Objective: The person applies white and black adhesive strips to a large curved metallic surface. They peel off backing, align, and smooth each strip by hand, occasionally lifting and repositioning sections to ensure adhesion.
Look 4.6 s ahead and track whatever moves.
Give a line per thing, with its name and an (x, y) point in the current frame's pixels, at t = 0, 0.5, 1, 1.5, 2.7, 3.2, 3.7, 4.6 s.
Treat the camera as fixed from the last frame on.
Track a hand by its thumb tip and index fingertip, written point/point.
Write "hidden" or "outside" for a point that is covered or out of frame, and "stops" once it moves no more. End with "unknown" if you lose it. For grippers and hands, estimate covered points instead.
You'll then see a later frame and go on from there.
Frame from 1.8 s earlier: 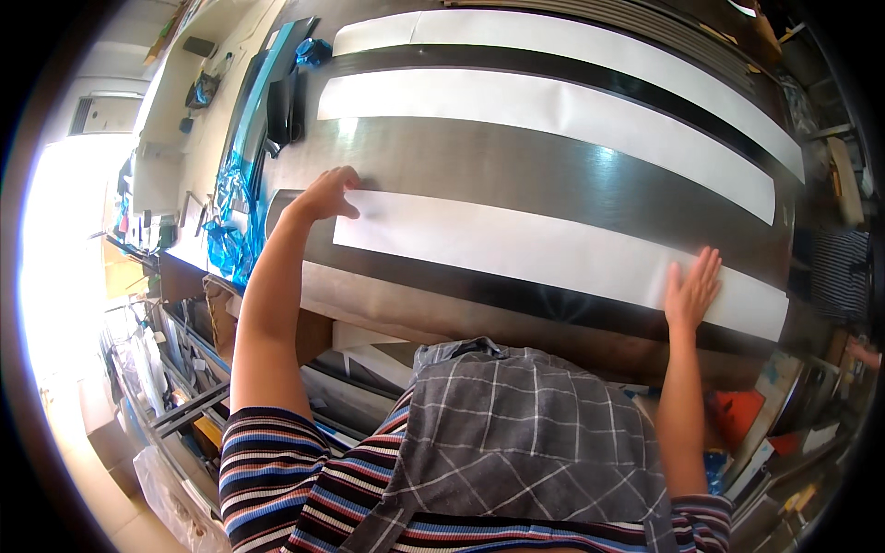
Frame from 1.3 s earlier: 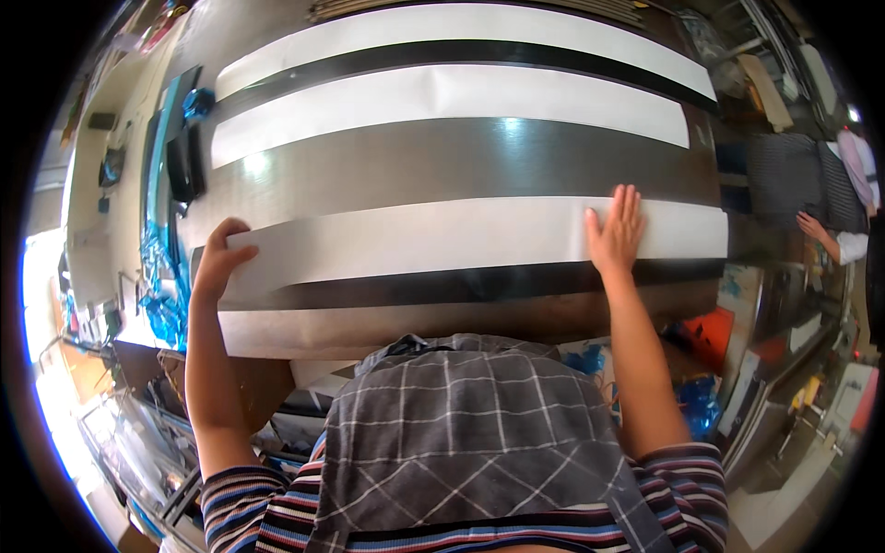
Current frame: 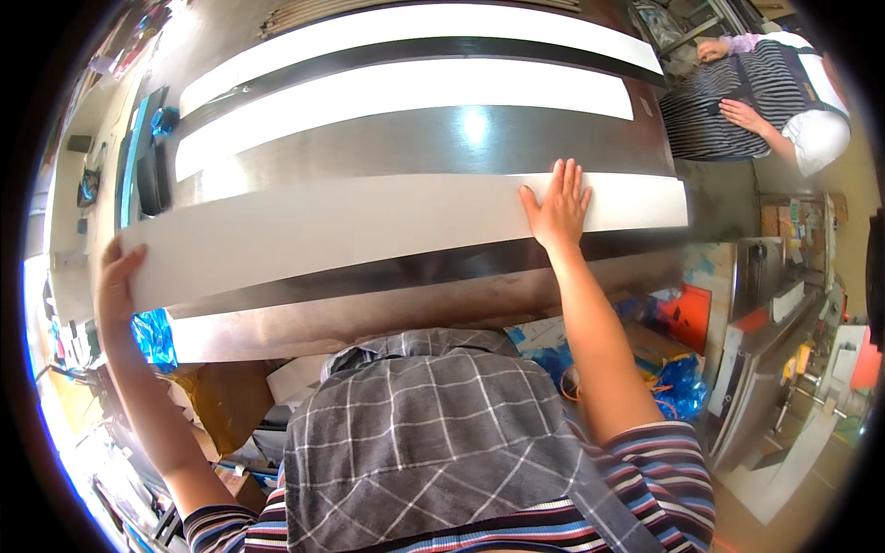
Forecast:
long white adhesive strip: (422, 214) (392, 226) (318, 214) (360, 231) (390, 228) (444, 220) (503, 215) (391, 215)
left hand: (137, 250)/(142, 231) (209, 265)/(212, 258) (151, 248)/(152, 255) (196, 258)/(194, 269) (225, 273)/(223, 282) (437, 251)/(426, 208) (331, 242)/(299, 220) (177, 212)/(165, 219)
right hand: (523, 189)/(564, 163) (536, 192)/(569, 163) (546, 199)/(577, 169) unknown

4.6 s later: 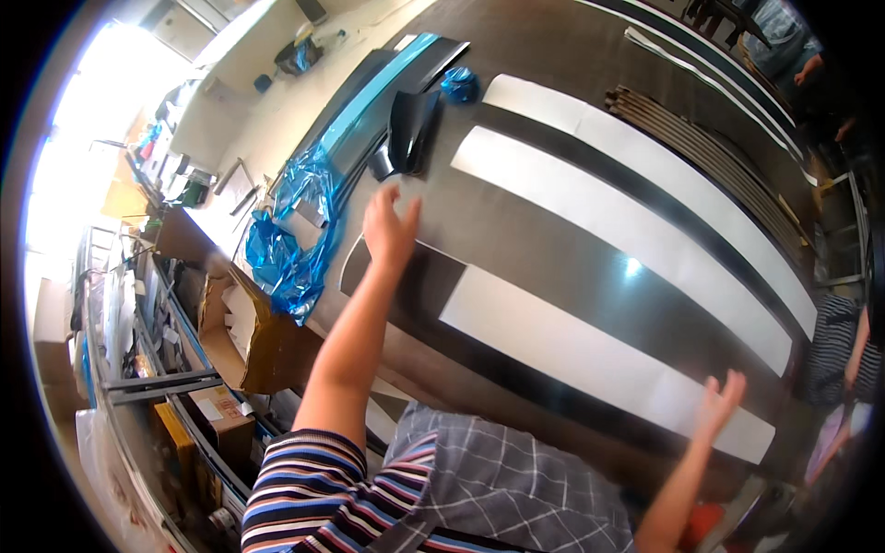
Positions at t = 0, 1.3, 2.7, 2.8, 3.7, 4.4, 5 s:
short black-and-white adhesive sheet: (408, 130) (370, 95) (512, 201) (524, 206) (479, 219) (478, 230) (483, 231)
left hand: (422, 199)/(395, 188) (353, 117)/(363, 126) (430, 174)/(429, 154) (491, 232)/(506, 221) (505, 247)/(517, 239) (512, 259)/(527, 251) (517, 258)/(539, 248)
right hand: (713, 382)/(731, 372) (452, 209)/(464, 207) (483, 228)/(477, 247) (464, 247)/(467, 265) (524, 246)/(528, 249) (530, 250)/(535, 254) (548, 252)/(548, 235)

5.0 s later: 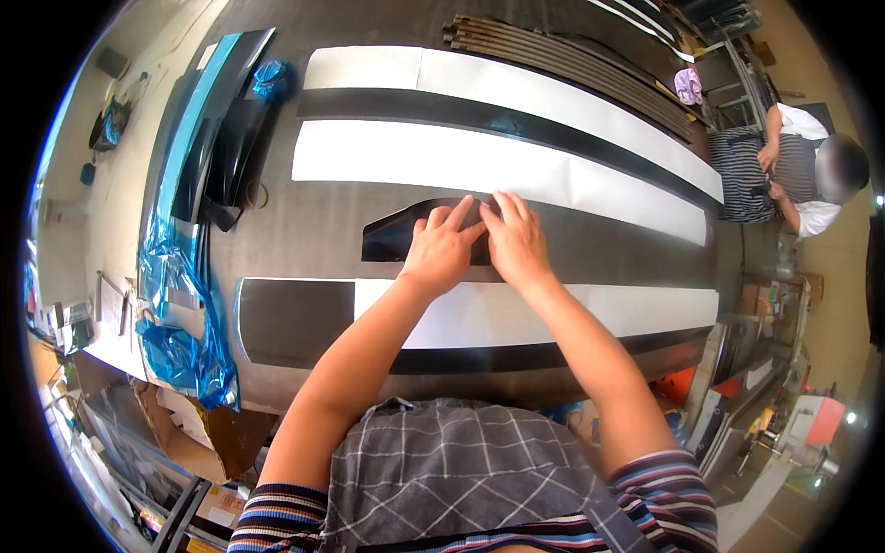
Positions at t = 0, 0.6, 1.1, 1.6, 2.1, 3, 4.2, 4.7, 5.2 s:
short black-and-white adhesive sheet: (415, 229) (407, 228) (408, 231) (405, 232) (405, 232) (399, 233) (419, 227) (426, 191) (324, 302)
right hand: (495, 228)/(488, 209) (484, 219)/(478, 203) (485, 226)/(478, 208) (482, 207)/(482, 200) (480, 201)/(481, 201) (476, 233)/(472, 220) (484, 256)/(468, 230) (492, 238)/(486, 228) (392, 333)/(403, 328)

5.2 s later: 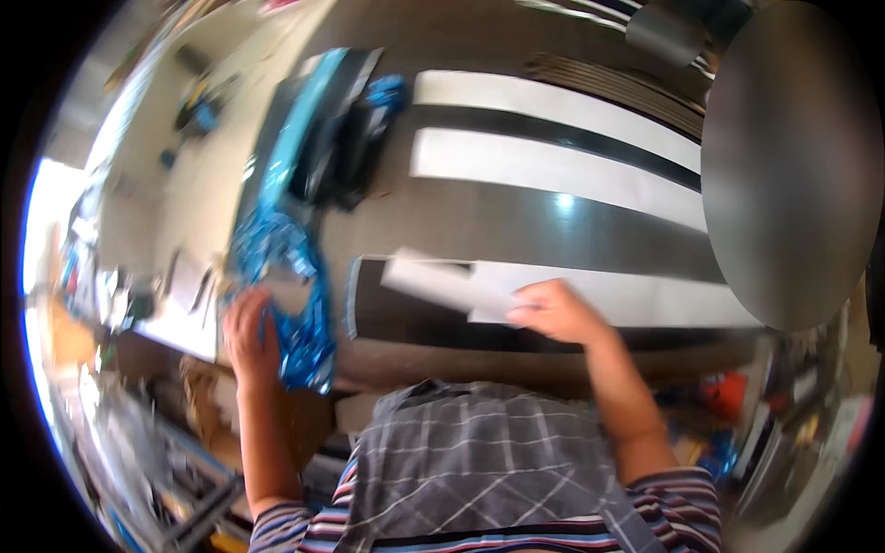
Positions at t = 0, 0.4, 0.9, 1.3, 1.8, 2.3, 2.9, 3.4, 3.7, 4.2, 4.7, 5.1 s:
short black-and-white adhesive sheet: (449, 286) (454, 291) (428, 299) (421, 322) (417, 293) stops
left hand: (261, 317)/(257, 294) (273, 326)/(268, 323) (256, 327)/(249, 308) (371, 333)/(368, 320) (371, 289)/(365, 285) (373, 292)/(363, 295) (376, 291)/(360, 296) (380, 287)/(360, 292) (385, 286)/(361, 288) stops
right hand: (514, 314)/(520, 312) (499, 325)/(494, 319) (474, 334)/(471, 319) (481, 326)/(467, 311) (470, 305)/(481, 320) (485, 306)/(497, 310) (475, 306)/(484, 314) stops

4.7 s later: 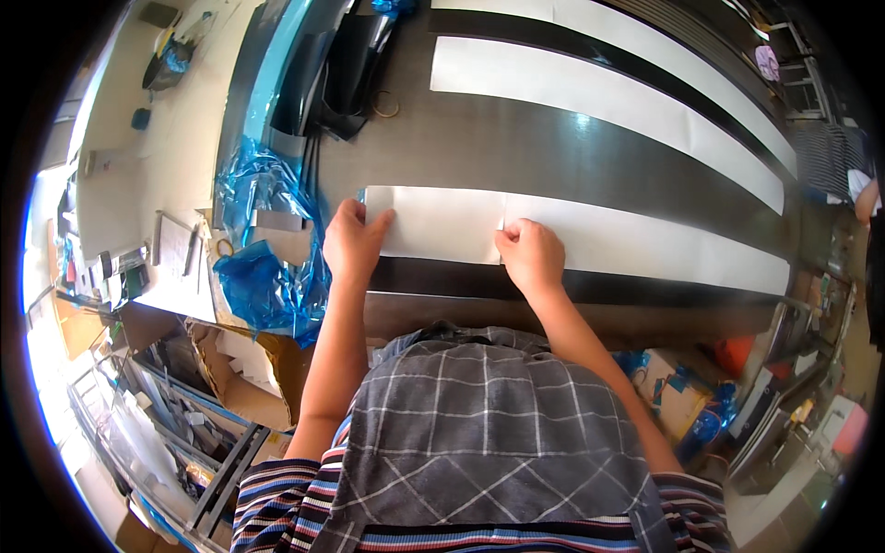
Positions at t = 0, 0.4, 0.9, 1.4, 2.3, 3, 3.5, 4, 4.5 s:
left hand: (390, 216)/(363, 219) (389, 215)/(362, 218) (391, 215)/(362, 216) (400, 227)/(364, 213) (401, 231)/(370, 207) (403, 233)/(372, 207) (438, 262)/(454, 228) (466, 265)/(462, 219) (469, 321)/(475, 289)
right hand: (503, 236)/(511, 242) (504, 236)/(511, 243) (501, 239)/(516, 246) (498, 249)/(513, 251) (488, 250)/(510, 246) (453, 285)/(465, 232) (490, 228)/(502, 189) (490, 212)/(503, 202) (480, 234)/(487, 225)

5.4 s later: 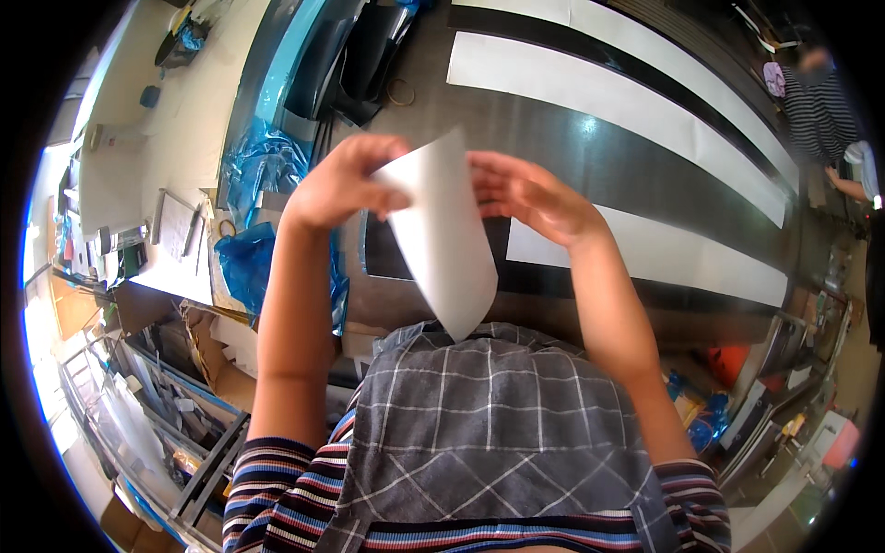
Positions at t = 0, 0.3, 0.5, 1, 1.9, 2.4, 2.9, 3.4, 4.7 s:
short black-and-white adhesive sheet: (442, 232) (459, 157) (463, 191) (439, 224) (441, 217) stops
left hand: (399, 206)/(413, 177) (355, 127)/(443, 131) (396, 205)/(404, 178) (395, 209)/(381, 198) (392, 205)/(368, 176) stops
right hand: (512, 175)/(468, 160) (548, 119)/(535, 105) (542, 187)/(535, 176) (502, 229)/(509, 239) (499, 225)/(506, 237) (502, 223)/(514, 232) (503, 223)/(514, 232) (503, 222)/(515, 231) (445, 261)/(461, 210)

